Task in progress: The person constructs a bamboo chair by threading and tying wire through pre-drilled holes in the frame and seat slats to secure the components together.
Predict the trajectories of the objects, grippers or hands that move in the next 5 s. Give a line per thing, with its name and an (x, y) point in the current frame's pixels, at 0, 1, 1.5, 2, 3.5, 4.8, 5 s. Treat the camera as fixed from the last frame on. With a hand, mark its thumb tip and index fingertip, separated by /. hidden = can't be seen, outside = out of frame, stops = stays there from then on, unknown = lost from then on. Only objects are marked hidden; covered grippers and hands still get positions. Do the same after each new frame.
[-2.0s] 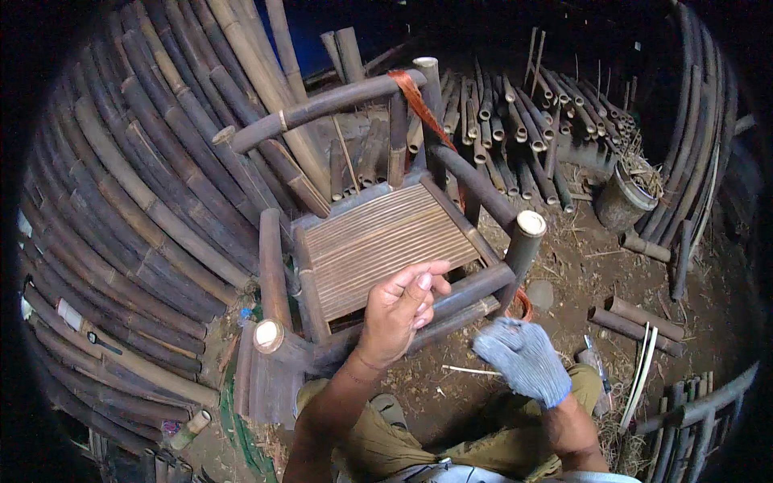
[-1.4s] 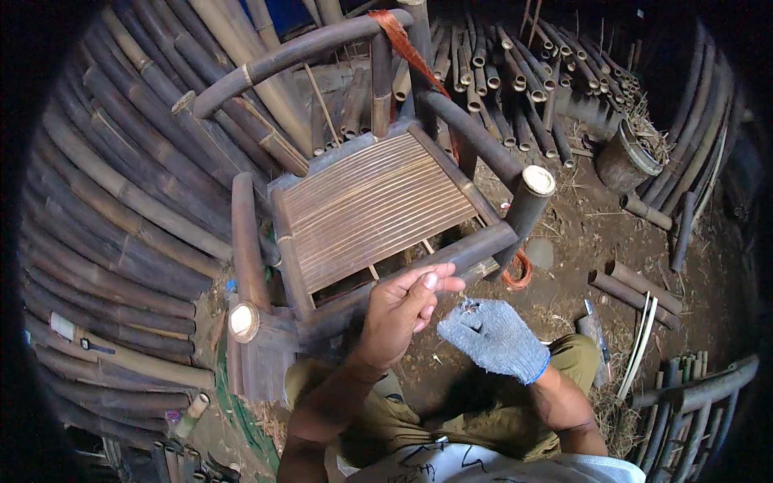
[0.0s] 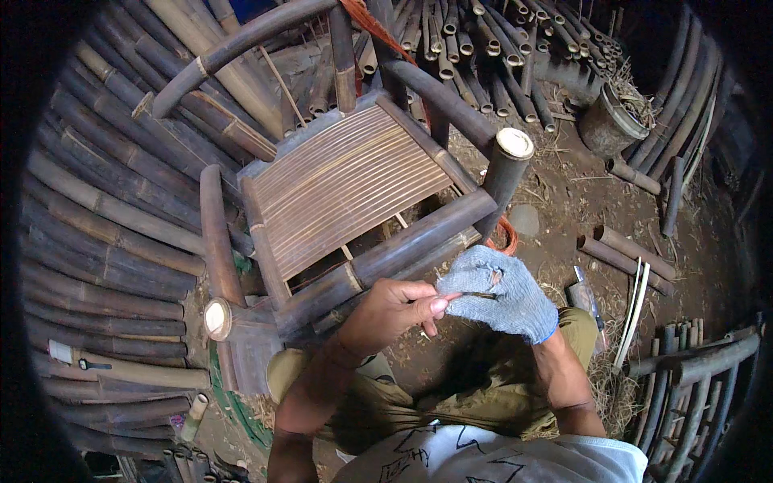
thin copper wire: (449, 297) (356, 253) (400, 227) (396, 222) (403, 221) (410, 221) (410, 220)
left hand: (444, 304)/(442, 318) (352, 240)/(348, 243) (393, 233)/(386, 233) (393, 234)/(387, 231) (399, 221)/(397, 223) (403, 220)/(406, 228) (405, 222)/(405, 223)
right hand: (449, 312)/(445, 285) (431, 217)/(438, 203) (407, 222)/(410, 224) (400, 229)/(403, 227) (407, 227)/(410, 224) (420, 221)/(420, 215) (419, 214)/(420, 216)

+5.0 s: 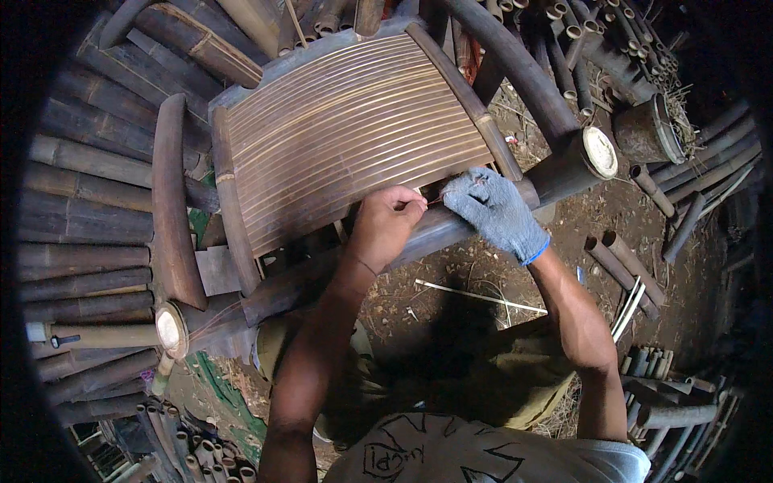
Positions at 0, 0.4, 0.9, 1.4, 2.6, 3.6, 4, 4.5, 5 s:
thin copper wire: (434, 200) (425, 217) (420, 213) (438, 196) (412, 263) (426, 205) (414, 198) (391, 165) (398, 191)
left hand: (426, 201)/(424, 199) (425, 244)/(419, 237) (395, 234)/(386, 222) (435, 227)/(418, 214) (426, 225)/(427, 238) (404, 219)/(408, 220) (395, 203)/(403, 208) (330, 169)/(331, 155) (353, 171)/(360, 170)
right hand: (450, 199)/(448, 198) (439, 194)/(447, 191) (460, 193)/(463, 196) (455, 176)/(457, 178) (410, 298)/(408, 284) (450, 194)/(446, 187) (417, 213)/(426, 202) (456, 173)/(445, 159) (421, 203)/(428, 196)

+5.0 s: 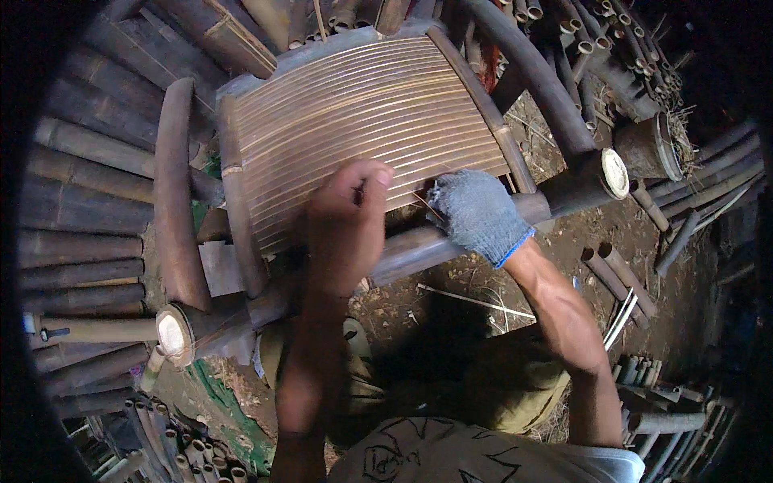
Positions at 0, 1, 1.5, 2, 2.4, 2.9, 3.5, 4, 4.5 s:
thin copper wire: (418, 197) (341, 185) (486, 131) (549, 264) (535, 354) (499, 306) (470, 373) (498, 375) (499, 374)
left hand: (379, 174)/(384, 173) (239, 161)/(254, 155) (322, 169)/(348, 167) (354, 183)/(354, 181) (539, 293)/(538, 292) (492, 307)/(494, 303) (465, 379)/(464, 372) (501, 368)/(511, 350) (515, 362)/(515, 335)
right hand: (437, 209)/(443, 202) (435, 212)/(433, 218) (619, 139)/(618, 146) (699, 330)/(679, 343) (528, 390)/(534, 370) (616, 303)/(658, 286) (475, 369)/(473, 350) (483, 396)/(461, 398) (485, 399)/(473, 388)

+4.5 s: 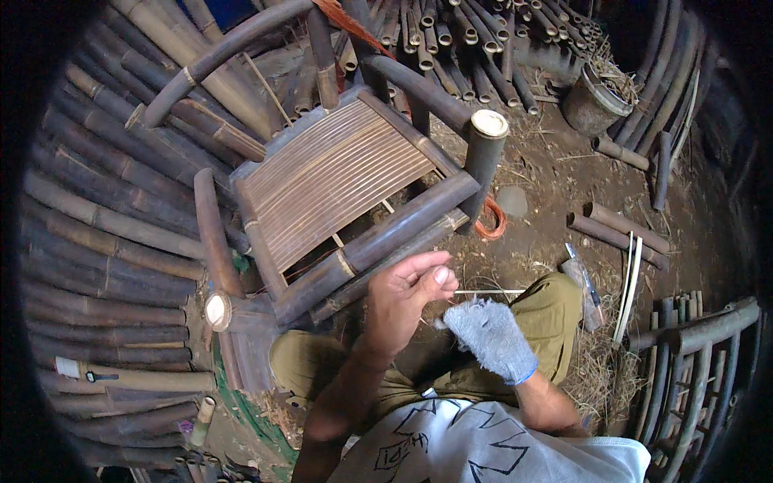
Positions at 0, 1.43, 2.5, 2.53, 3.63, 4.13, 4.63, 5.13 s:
thin copper wire: (448, 296) (460, 300) (390, 214) (388, 214) (381, 220) (388, 214) (393, 211) (393, 206)
left hand: (442, 271)/(444, 258) (452, 303)/(459, 311) (379, 221)/(373, 219) (379, 221)/(373, 220) (375, 223)/(372, 230) (377, 227)/(373, 234) (385, 224)/(383, 231) (397, 209)/(400, 210)
right hand: (448, 324)/(441, 323) (464, 310)/(460, 290) (393, 216)/(402, 216) (392, 217)/(400, 217) (392, 219)/(390, 221) (398, 208)/(406, 211) (410, 201)/(410, 198) (394, 194)/(395, 192)

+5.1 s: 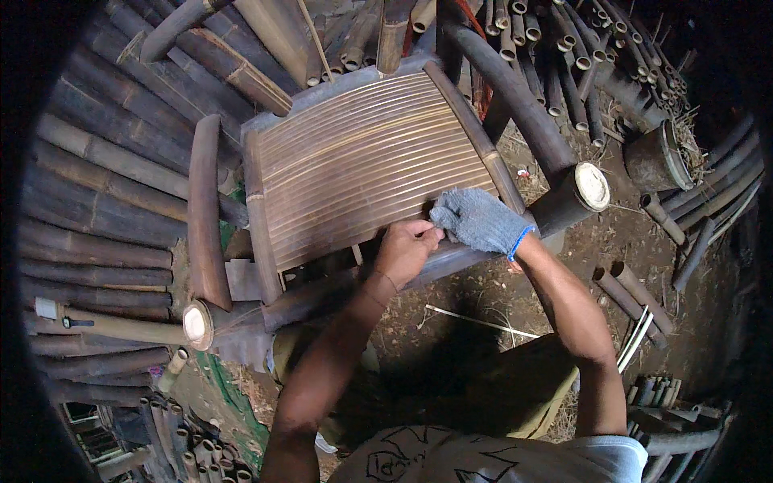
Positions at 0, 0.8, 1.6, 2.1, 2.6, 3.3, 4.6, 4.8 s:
left hand: (439, 232)/(441, 232) (431, 229)/(425, 222) (430, 230)/(432, 236) (427, 231)/(431, 237) (427, 231)/(430, 238) (439, 259)/(429, 258) (424, 228)/(422, 228) (420, 227)/(416, 228)
right hand: (442, 216)/(443, 210) (440, 232)/(446, 230) (438, 237)/(437, 229) (482, 232)/(469, 185) (466, 229)/(463, 217) (450, 223)/(453, 220) (435, 232)/(442, 233) (434, 234)/(443, 235)

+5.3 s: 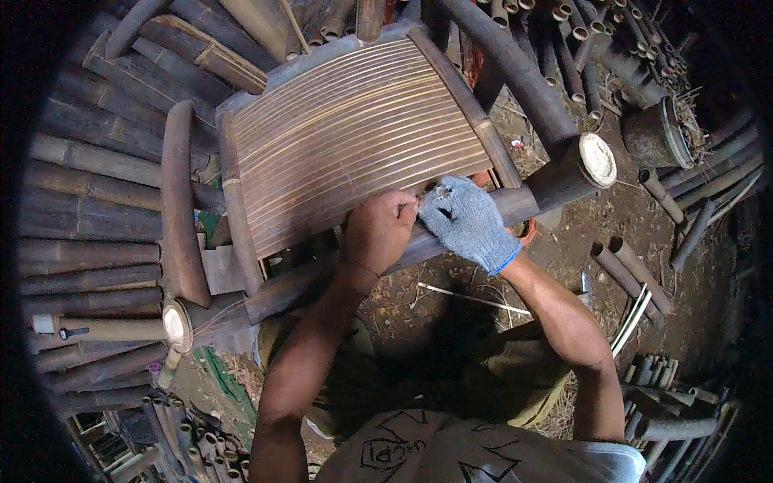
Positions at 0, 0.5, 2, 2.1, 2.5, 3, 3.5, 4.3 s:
bamboo chair with slatted seat: (355, 140) (355, 140) (335, 142) (338, 139) (345, 136) (360, 156) (352, 194) (410, 192)
thin copper wire: (418, 203) (422, 215) (435, 187) (444, 185) hidden hidden hidden hidden
left hand: (413, 205)/(410, 203) (416, 209)/(415, 210) (399, 270)/(380, 231) (393, 268)/(380, 234) (400, 271)/(389, 230) (379, 312)/(359, 270) (204, 314)/(182, 297) (432, 336)/(423, 267)
right hand: (421, 212)/(434, 211) (434, 218)/(430, 198) (484, 144)/(475, 162) (478, 164)/(486, 179) (445, 232)/(456, 239) (570, 167)/(573, 160) (585, 208)/(592, 212) (564, 408)/(598, 392)

